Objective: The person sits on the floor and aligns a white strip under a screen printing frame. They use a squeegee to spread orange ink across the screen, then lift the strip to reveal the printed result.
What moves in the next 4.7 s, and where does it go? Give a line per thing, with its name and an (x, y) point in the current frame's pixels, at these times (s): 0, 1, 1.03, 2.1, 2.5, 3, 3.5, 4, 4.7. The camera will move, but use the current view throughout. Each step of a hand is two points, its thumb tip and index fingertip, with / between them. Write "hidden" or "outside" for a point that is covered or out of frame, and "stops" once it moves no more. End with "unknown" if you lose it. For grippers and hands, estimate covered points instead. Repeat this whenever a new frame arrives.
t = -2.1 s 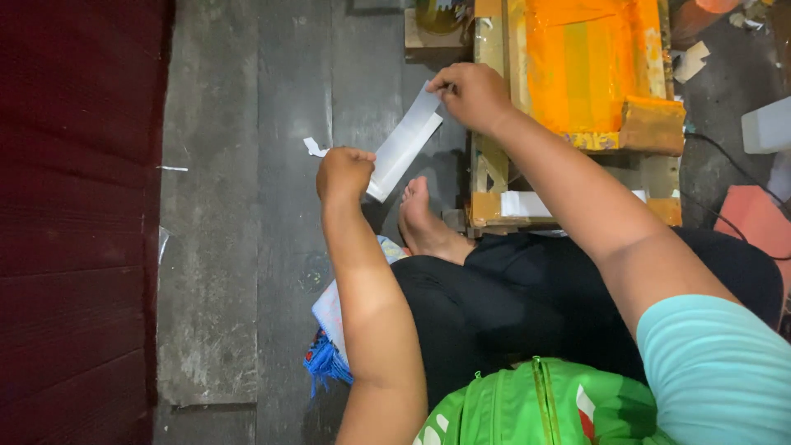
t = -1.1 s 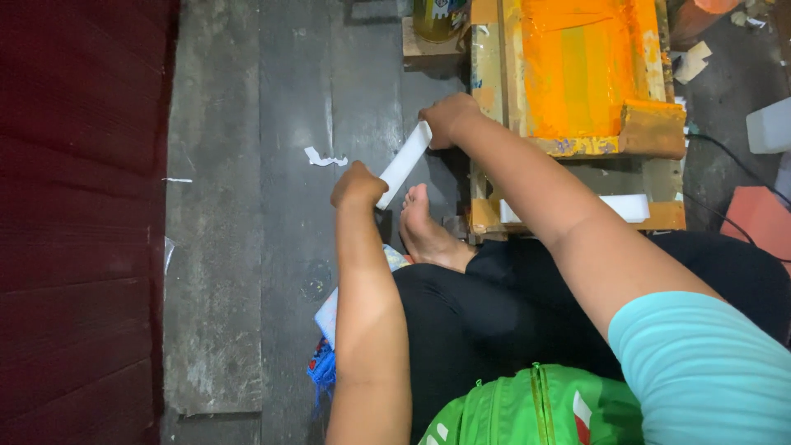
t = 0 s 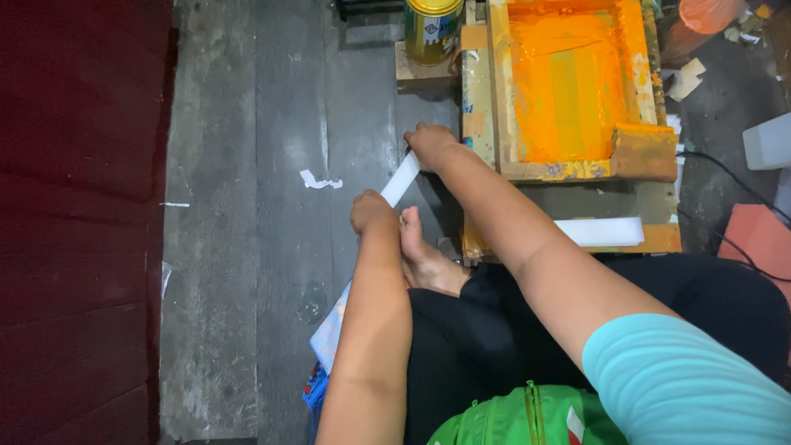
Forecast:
white translucent strip: (399, 182) (397, 183) (397, 183) (394, 184) (396, 185) (415, 191) stops
left hand: (385, 223)/(369, 205) (390, 221)/(367, 206) (389, 222)/(367, 207) (392, 220)/(364, 204) (389, 219)/(362, 195) (404, 185)/(362, 150) (532, 250)/(512, 195) (529, 265)/(524, 213) (532, 255)/(522, 226)
right hand: (424, 150)/(408, 136) (423, 159)/(406, 137) (423, 159)/(406, 137) (416, 162)/(406, 138) (405, 153)/(401, 130) (487, 223)/(473, 201) (613, 229)/(608, 197) (586, 246)/(577, 208) (575, 241)/(564, 216)

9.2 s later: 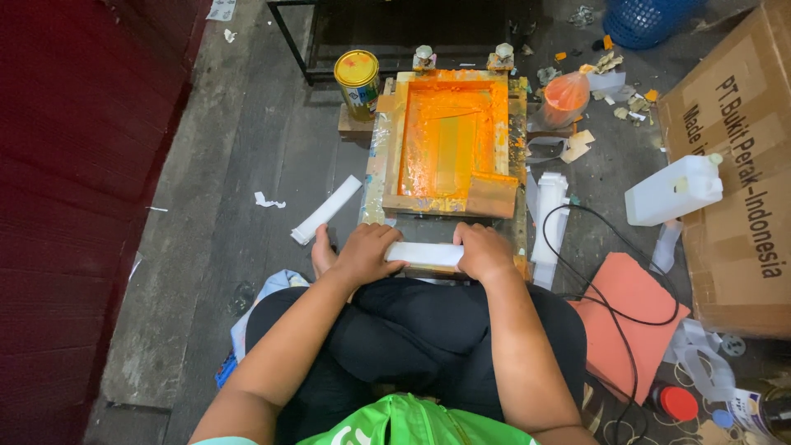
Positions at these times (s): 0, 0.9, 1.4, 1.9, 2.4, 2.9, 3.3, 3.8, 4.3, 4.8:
white translucent strip: (428, 253) (428, 248) (428, 207) (430, 201) (424, 200) (426, 200) (425, 200) (424, 199) (444, 207) (457, 210)
left hand: (404, 264)/(400, 240) (403, 258)/(399, 233) (381, 207)/(374, 186) (375, 201)/(372, 189) (367, 201)/(362, 191) (371, 203)/(364, 194) (370, 203)/(363, 192) (368, 202)/(362, 188) (380, 211)/(377, 194) (403, 230)/(403, 210)
right hand: (463, 265)/(459, 248) (459, 260)/(461, 238) (452, 226)/(453, 202) (451, 218)/(478, 176) (473, 195)/(484, 183) (443, 196)/(435, 200) (479, 188)/(457, 176) (489, 190)/(462, 174) (436, 202)/(433, 185) (407, 214)/(406, 209)

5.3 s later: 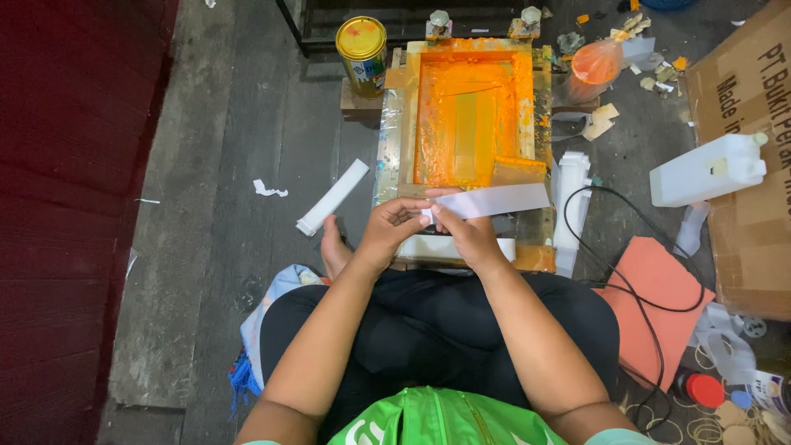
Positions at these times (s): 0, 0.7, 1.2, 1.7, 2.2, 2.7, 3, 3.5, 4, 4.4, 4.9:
white translucent strip: (489, 201) (474, 205) (466, 207) (449, 207) (435, 205) (430, 197) (427, 193) (425, 191) (422, 185) (396, 196) (378, 209)
left hand: (435, 222)/(434, 203) (409, 198)/(407, 210) (392, 191)/(391, 209) (376, 185)/(378, 205) (367, 182)/(367, 202) (366, 181)/(362, 194) (368, 181)/(358, 188) (368, 179)/(348, 173) (351, 183)/(365, 161) (403, 202)/(415, 169) (433, 203)/(441, 181)
right hand: (435, 208)/(427, 195) (438, 207)/(431, 194) (438, 208)/(431, 194) (440, 207)/(434, 191) (441, 205)/(437, 190) (455, 196)/(453, 179) (469, 189)/(468, 171) (487, 190)/(475, 176) (489, 188)/(480, 175) (464, 200)/(454, 184) (436, 215)/(428, 200)

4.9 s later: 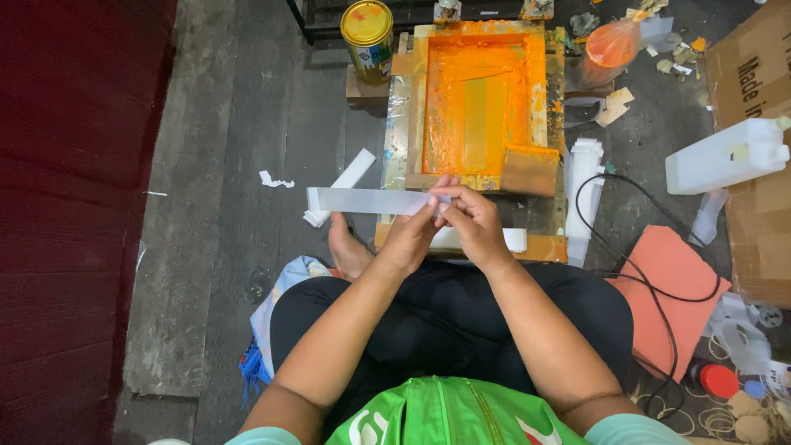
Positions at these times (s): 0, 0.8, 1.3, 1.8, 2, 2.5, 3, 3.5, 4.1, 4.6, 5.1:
white translucent strip: (379, 201) (408, 190) (418, 182) (437, 175) (442, 172) (443, 170) (445, 163) (446, 171) (448, 171) (453, 169) (458, 171)
left hand: (435, 195)/(443, 171) (418, 184)/(430, 168) (403, 178)/(418, 161) (387, 172)/(403, 159) (377, 167)/(394, 157) (383, 169)/(383, 166) (382, 174)/(379, 167) (382, 178)/(377, 173) (383, 184)/(378, 159) (384, 179)/(377, 160) (389, 180)/(380, 161)
right hand: (439, 206)/(430, 191) (456, 192)/(447, 179) (480, 180)/(473, 166) (505, 175)/(502, 156) (512, 172)/(509, 154) (510, 169)/(508, 156) (503, 171)/(504, 164) (509, 169)/(512, 170) (514, 169)/(517, 160) (512, 168)/(516, 146) (490, 170)/(489, 150)

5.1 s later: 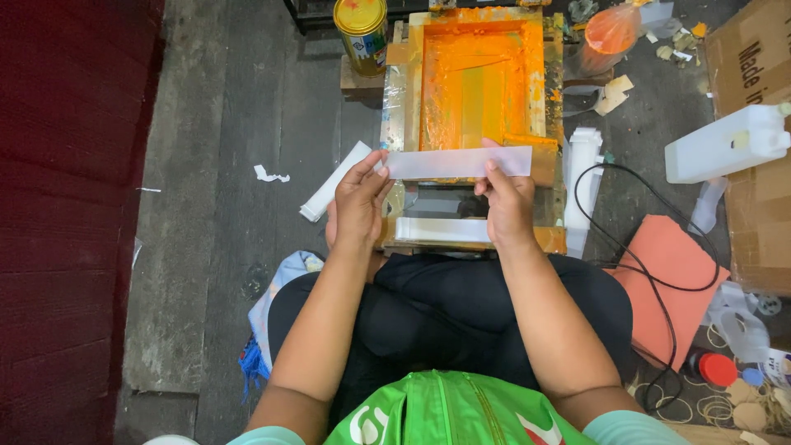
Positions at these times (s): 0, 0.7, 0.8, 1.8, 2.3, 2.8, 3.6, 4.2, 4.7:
white translucent strip: (456, 163) (493, 185) (498, 189) (489, 190) (465, 186) (441, 180) (435, 168) (430, 164) (407, 175)
left hand: (386, 172)/(376, 154) (416, 190)/(413, 168) (422, 190)/(419, 168) (416, 184)/(411, 178) (393, 178)/(389, 176) (376, 174)/(371, 171) (365, 166)/(356, 164) (362, 162)/(347, 146) (399, 179)/(411, 153)
right hand: (489, 162)/(487, 141) (445, 185)/(441, 165) (444, 187)/(439, 166) (444, 187)/(439, 171) (448, 184)/(444, 168) (454, 181)/(451, 165) (482, 165)/(481, 148) (493, 169)/(484, 151) (474, 176)/(464, 162)

